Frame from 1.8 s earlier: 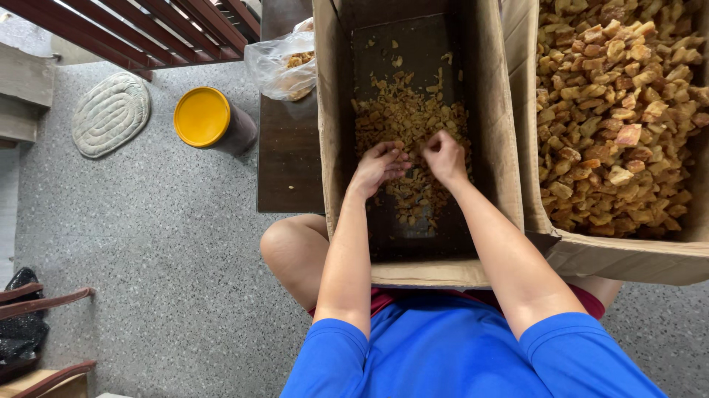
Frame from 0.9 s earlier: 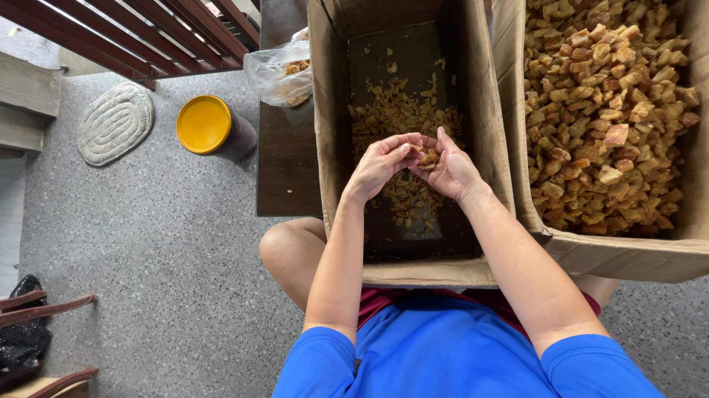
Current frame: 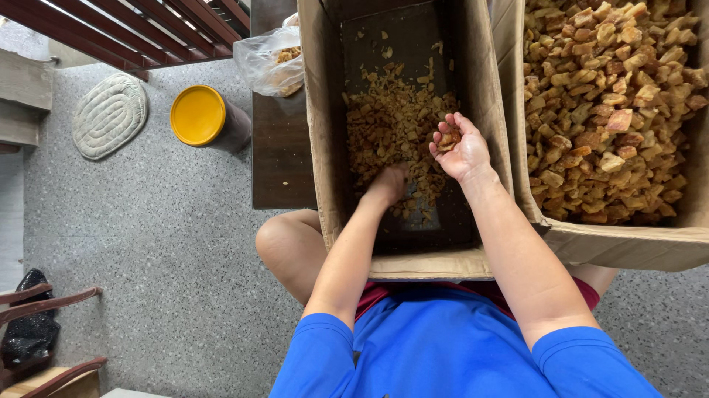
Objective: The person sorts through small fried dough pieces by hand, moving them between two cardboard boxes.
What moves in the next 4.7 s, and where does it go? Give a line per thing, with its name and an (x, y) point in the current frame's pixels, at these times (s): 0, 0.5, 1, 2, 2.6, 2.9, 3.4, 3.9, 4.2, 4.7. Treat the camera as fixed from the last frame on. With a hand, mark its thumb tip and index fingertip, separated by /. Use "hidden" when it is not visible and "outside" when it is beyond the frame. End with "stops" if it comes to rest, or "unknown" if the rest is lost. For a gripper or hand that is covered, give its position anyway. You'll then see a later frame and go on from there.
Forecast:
handful of fried dough pieces: (449, 139) (447, 140) (449, 138) (450, 137) (460, 115) (459, 113) (456, 109) (459, 112) stops
left hand: (404, 178)/(403, 175) (399, 188)/(394, 182) (405, 184)/(410, 179) (420, 149)/(418, 141) (412, 145)/(415, 127) (409, 160)/(407, 144) (427, 107)/(427, 95) (408, 139)/(417, 129) (399, 129)/(416, 126) (424, 143)/(421, 137)
right hand: (457, 116)/(451, 119) (454, 115)/(447, 120) (456, 115)/(450, 119) (463, 110)/(455, 115) (465, 82)/(459, 97) (465, 87)/(456, 93) (469, 80)/(454, 90) (471, 83)/(462, 90) stops

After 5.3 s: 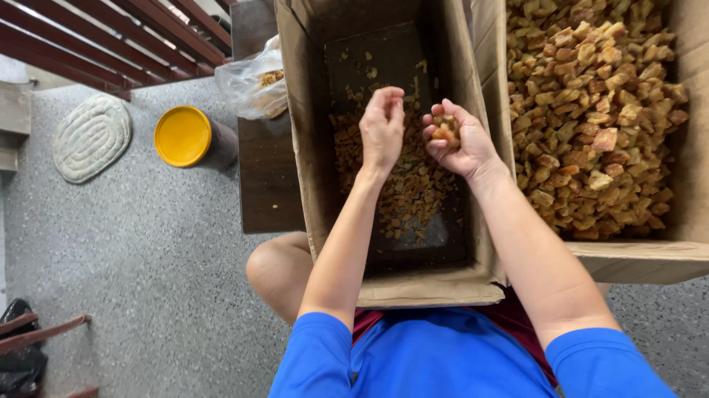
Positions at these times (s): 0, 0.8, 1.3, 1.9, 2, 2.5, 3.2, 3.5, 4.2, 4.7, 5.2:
handful of fried dough pieces: (445, 130) (443, 124) (444, 125) (447, 125) (445, 125) (443, 125) (445, 125) (444, 122) (427, 140) (441, 147) (445, 144)
left hand: (411, 111)/(417, 101) (390, 145)/(389, 138) (411, 179)/(415, 172) (409, 177)/(410, 173) (422, 187)/(415, 176) (427, 180)/(425, 174) (429, 185)/(431, 167) (433, 172)/(432, 158) (413, 116)/(412, 91) (427, 175)/(399, 152) (428, 170)/(409, 149)
right hand: (449, 96)/(438, 107) (444, 94)/(436, 104) (447, 96)/(438, 104) (448, 95)/(440, 103) (447, 95)/(440, 102) (446, 96)/(438, 104) (448, 96)/(440, 103) (455, 92)/(441, 100) (444, 98)/(420, 108) (455, 117)/(442, 116) (466, 110)/(447, 114)

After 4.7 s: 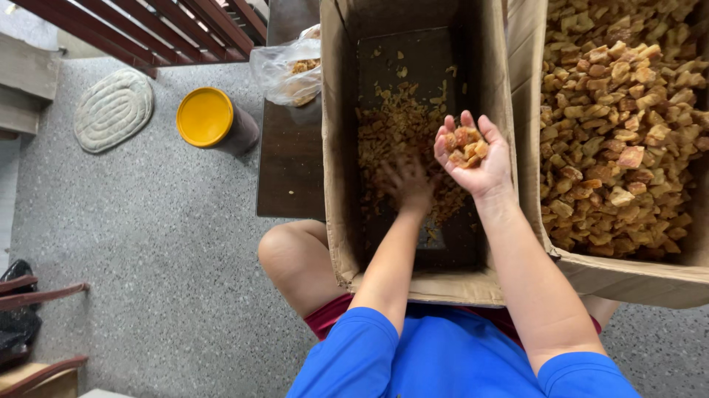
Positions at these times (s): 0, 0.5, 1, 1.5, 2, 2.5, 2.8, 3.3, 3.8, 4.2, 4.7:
handful of fried dough pieces: (465, 146) (469, 144) (475, 145) (472, 145) (467, 146) (462, 149) (560, 117) hidden hidden hidden hidden
handful of fried dough pieces: hidden hidden hidden hidden hidden hidden hidden hidden hidden (430, 148) (454, 152)
left hand: (444, 176)/(419, 151) (447, 169)/(430, 148) (384, 185)/(383, 173) (391, 157)/(388, 152) (395, 158)/(397, 151) (452, 122)/(463, 101) (356, 131)/(356, 121) (365, 151)/(354, 151) (355, 155)/(358, 148) (409, 139)/(409, 127) (384, 154)/(378, 147)
right hand: (482, 118)/(469, 115) (493, 112)/(475, 114) (491, 117)/(479, 120) (484, 117)/(478, 121) (493, 112)/(470, 111) (477, 118)/(463, 117) (602, 88)/(578, 92) (606, 67)/(615, 59) (449, 133)/(448, 129) (446, 130)/(432, 136) (467, 124)/(447, 133)

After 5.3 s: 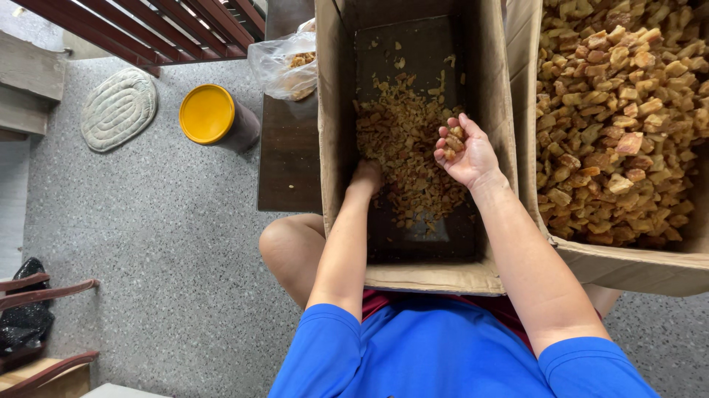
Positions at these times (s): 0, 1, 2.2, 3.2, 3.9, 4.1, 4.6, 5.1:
handful of fried dough pieces: (454, 142) (457, 139) (455, 143) (468, 130) (477, 119) (475, 120) (472, 123) (471, 125)
left hand: (378, 175)/(373, 169) (369, 176)/(369, 173) (387, 182)/(387, 172) (420, 156)/(419, 144) (424, 165)/(434, 158) (400, 151)/(410, 149) (400, 152)/(399, 140) (406, 155)/(407, 147)
right hand: (463, 115)/(454, 124) (460, 114)/(455, 121) (463, 116)/(457, 122) (484, 105)/(470, 110) (500, 95)/(483, 97) (497, 95)/(481, 99) (492, 98)/(478, 102) (496, 101)/(477, 105)

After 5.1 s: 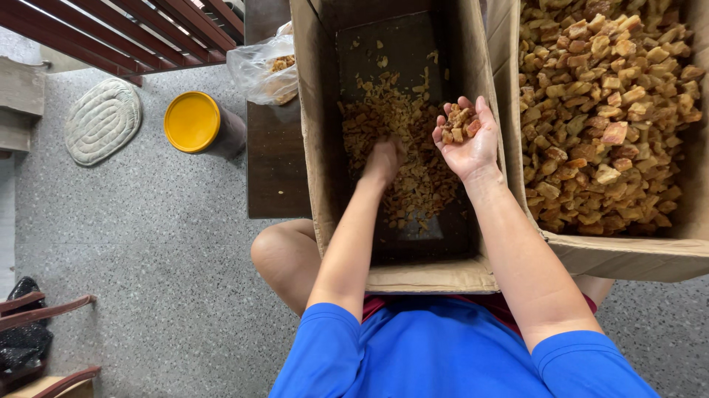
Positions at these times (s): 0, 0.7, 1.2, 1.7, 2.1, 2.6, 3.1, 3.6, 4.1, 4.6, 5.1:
left hand: (396, 154)/(396, 146) (387, 185)/(388, 180) (386, 162)/(387, 153) (399, 183)/(401, 180) (434, 117)/(438, 101) (416, 185)/(418, 174) (429, 148)/(428, 138) (395, 130)/(397, 122) (428, 125)/(425, 109) (428, 140)/(425, 138) (437, 103)/(440, 87)
right hand: (482, 98)/(464, 102) (484, 94)/(460, 100) (483, 94)/(465, 99) (482, 97)/(465, 101) (476, 96)/(452, 102) (481, 89)/(461, 93) (480, 87)/(461, 92) (482, 88)/(462, 93) (480, 90)/(463, 93) (482, 89)/(466, 90) (473, 90)/(451, 91)

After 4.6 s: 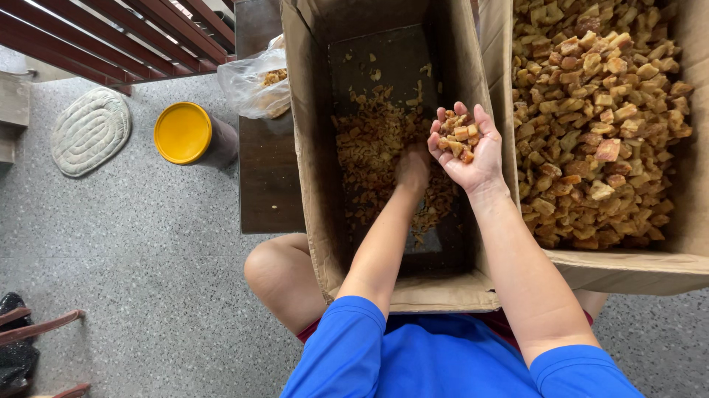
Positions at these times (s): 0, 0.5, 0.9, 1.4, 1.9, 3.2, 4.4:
handful of fried dough pieces: (458, 136) (448, 143) (602, 120) hidden hidden hidden hidden
few fried dough pieces: hidden hidden hidden hidden hidden (464, 102) (496, 85)
left hand: (423, 153)/(420, 150) (433, 123)/(436, 107) (364, 145)/(366, 136) (393, 178)/(405, 163) (414, 147)/(424, 129) (402, 129)/(396, 110) (414, 112)/(416, 103)
right hand: (477, 107)/(461, 108) (468, 109)/(446, 109) (619, 95)/(618, 89) (509, 90)/(511, 82) (526, 83)/(479, 80) (493, 78)/(462, 78) (542, 70)/(508, 62)

